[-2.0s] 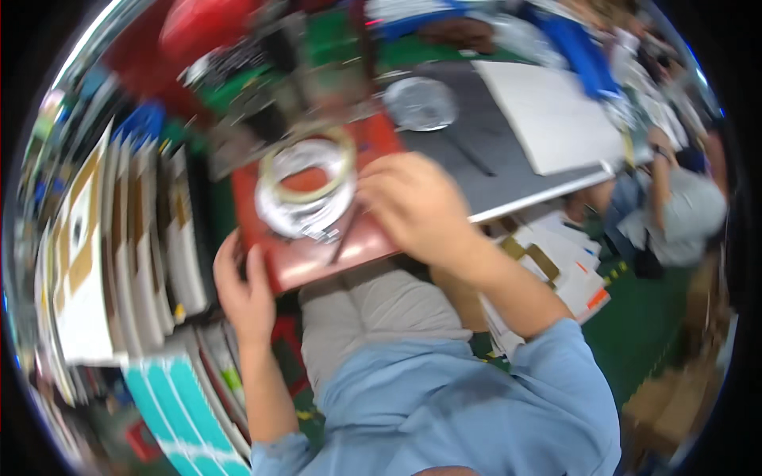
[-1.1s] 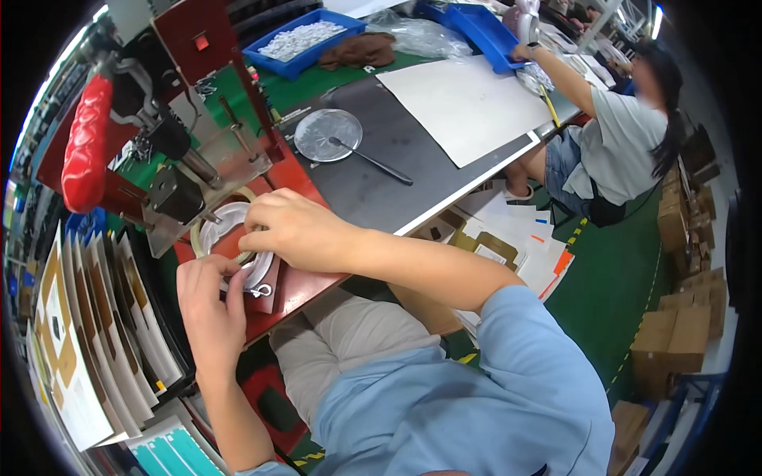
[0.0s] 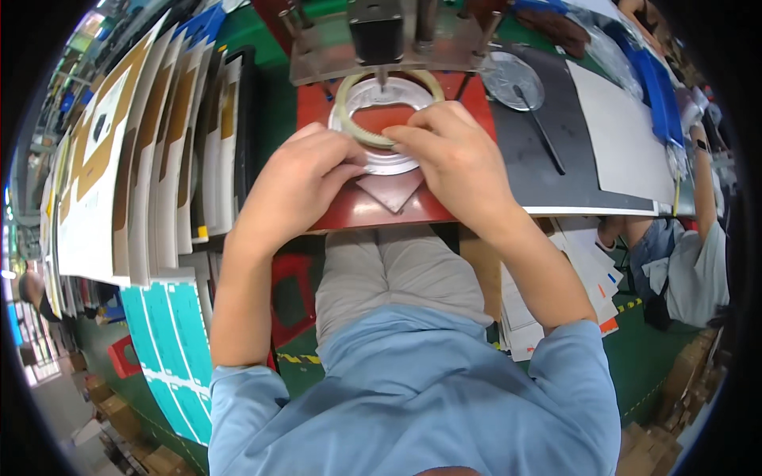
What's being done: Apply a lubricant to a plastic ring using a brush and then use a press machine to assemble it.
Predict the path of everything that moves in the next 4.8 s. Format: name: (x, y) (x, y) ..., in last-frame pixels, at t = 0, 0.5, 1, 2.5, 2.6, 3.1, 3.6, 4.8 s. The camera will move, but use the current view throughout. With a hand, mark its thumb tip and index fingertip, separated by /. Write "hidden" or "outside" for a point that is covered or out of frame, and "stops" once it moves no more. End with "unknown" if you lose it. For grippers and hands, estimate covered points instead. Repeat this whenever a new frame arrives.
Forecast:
yellowish toothed plastic ring: (389, 107) (389, 106) (392, 120) (345, 126) (342, 125) (313, 128) hidden (367, 129)
white plastic ring base: (383, 126) (383, 126) (383, 126) (353, 127) (350, 126) (324, 128) hidden (368, 131)
left hand: (354, 171)/(355, 161) (342, 180)/(347, 165) (334, 185)/(342, 159) (308, 119)/(302, 102) (305, 119)/(300, 102) (284, 122)/(279, 106) unknown
right hand: (416, 149)/(397, 133) (404, 157)/(394, 142) (387, 174)/(383, 160) (575, 149)/(579, 138) (626, 152)/(629, 146) (664, 172)/(670, 173) (638, 150)/(641, 151) (405, 114)/(414, 104)

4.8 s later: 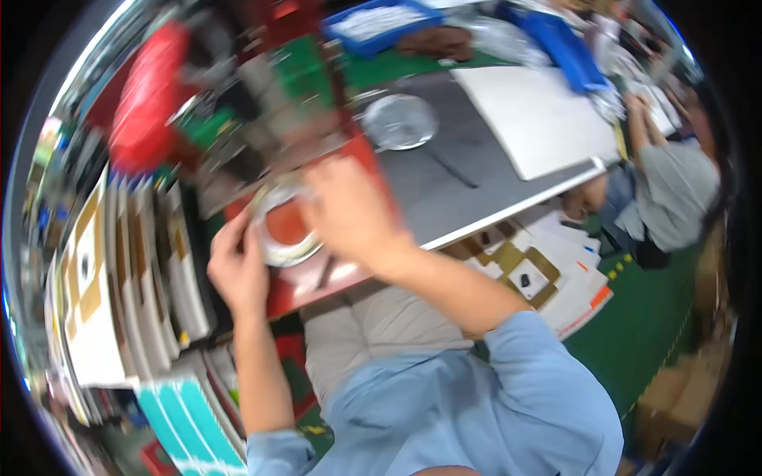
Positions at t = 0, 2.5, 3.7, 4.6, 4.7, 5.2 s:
yellowish toothed plastic ring: (287, 221) (267, 261) (488, 197) (570, 126) (573, 124) (577, 127)
white plastic ring base: (287, 224) (274, 257) (484, 199) (570, 127) (573, 125) (577, 128)
left hand: (252, 227)/(248, 213) (265, 282)/(277, 269) (461, 236)/(458, 227) (488, 386)/(495, 375) (488, 388)/(496, 376) (481, 383)/(488, 369)
right hand: (310, 200)/(315, 187) outside (498, 237)/(490, 220) (572, 140)/(584, 147) (568, 137)/(576, 131) (553, 140)/(567, 129)

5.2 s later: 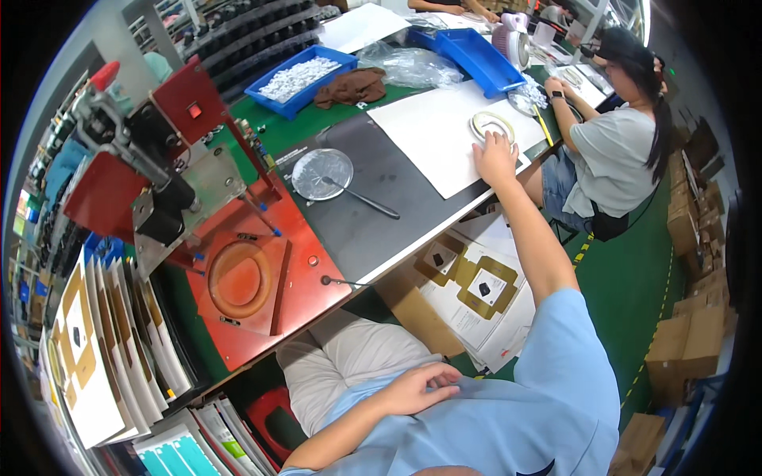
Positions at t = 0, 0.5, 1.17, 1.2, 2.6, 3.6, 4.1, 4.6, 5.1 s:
teal and white cardboard sheet: (179, 457) (179, 457) outside outside (474, 281) (494, 288) (440, 302) stops
white plastic ring base: hidden hidden hidden hidden (194, 463) (228, 316) (234, 280) stops
yellowish toothed plastic ring: hidden hidden hidden hidden hidden hidden hidden (57, 411) (58, 360)
left hand: (453, 391)/(458, 377) (325, 407)/(315, 377) outside outside (203, 460)/(185, 457) (227, 350)/(200, 326) (281, 289)/(261, 271) (92, 391)/(72, 382) (60, 369)/(56, 370)
right hand: (472, 148)/(484, 133) (306, 399)/(291, 418) (318, 411)/(320, 419) (316, 409)/(318, 418) (583, 296)/(577, 286) (516, 311)/(519, 312) (407, 319)/(413, 322) (276, 301)/(257, 287) (303, 333)/(270, 295)

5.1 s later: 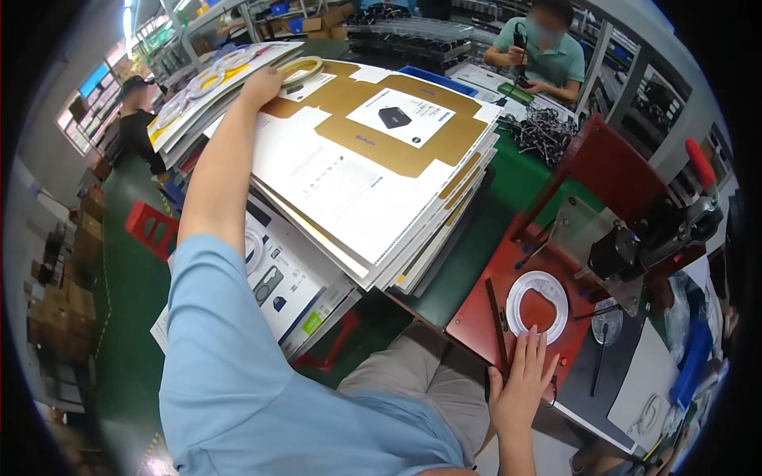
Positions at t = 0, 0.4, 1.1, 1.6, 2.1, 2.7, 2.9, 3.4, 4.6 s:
yellowish toothed plastic ring: (298, 71) (329, 69) (503, 391) (532, 411) (516, 380) (506, 380) (506, 379) (505, 380) (551, 397)
black toothbrush: (599, 361) (599, 361) (599, 361) (599, 361) (600, 349) (619, 316) (615, 314) (616, 313) (572, 391)
left hand: (287, 76)/(278, 69) (305, 57)/(302, 47) (462, 377)/(495, 347) (479, 405)/(500, 388) (473, 369)/(488, 349) (466, 369)/(481, 352) (467, 368)/(482, 352) (466, 368)/(481, 351) (507, 364)/(538, 358)
right hand: (495, 371)/(525, 335) (489, 371)/(497, 354) (524, 392)/(512, 387) (526, 421)/(543, 410) (598, 366)/(606, 367) (621, 334)/(623, 331) (616, 330)/(619, 327) (616, 330)/(619, 328) (581, 419)/(587, 406)

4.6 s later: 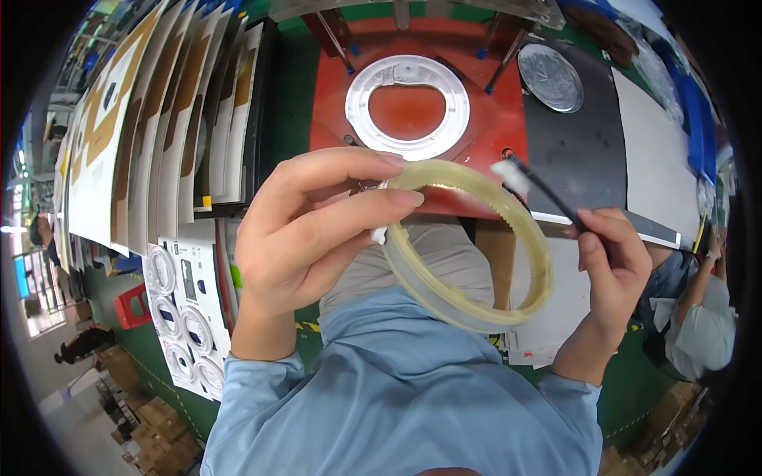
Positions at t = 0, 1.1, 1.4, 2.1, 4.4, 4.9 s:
yellowish toothed plastic ring: (467, 246) (441, 283) (451, 282) (432, 263) (411, 100) (433, 86)
black toothbrush: (545, 195) (471, 210) (541, 250) (594, 122) (546, 124) (546, 124)
left hand: (374, 219)/(397, 188) (344, 234)/(352, 209) (366, 253)/(382, 226) (354, 265)/(374, 240) (435, 133)/(407, 83) (446, 123)/(422, 86)
right hand: (583, 236)/(581, 212) (556, 252)/(553, 220) (600, 294)/(599, 253) (607, 162)/(601, 147) unknown

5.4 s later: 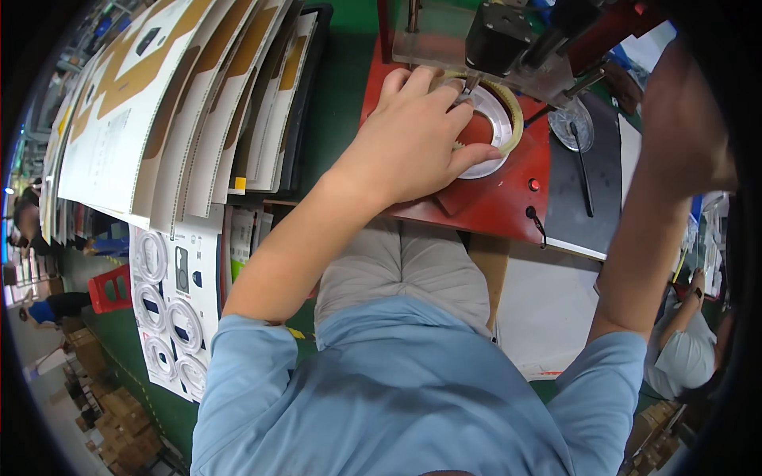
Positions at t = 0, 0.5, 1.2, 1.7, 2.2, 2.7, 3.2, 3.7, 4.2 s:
yellowish toothed plastic ring: (479, 117) (484, 123) (485, 121) (482, 120) (473, 119) (473, 115) (473, 114) (477, 129) (471, 131)
left hand: (480, 150)/(466, 109) (376, 165)/(374, 140) (418, 171)/(423, 146) (447, 192)/(450, 176) (435, 187)/(442, 174) (426, 167)/(430, 157) (413, 183)/(435, 164) (419, 188)/(435, 159) (424, 138)/(415, 125)
right hand: (675, 117)/(679, 106) (542, 224)/(554, 194) (535, 193)/(539, 163) (508, 172)/(502, 156) (491, 174)/(483, 153) (485, 164)/(482, 145) (485, 167)/(481, 146) (472, 179)/(469, 159) (464, 179)/(460, 159)

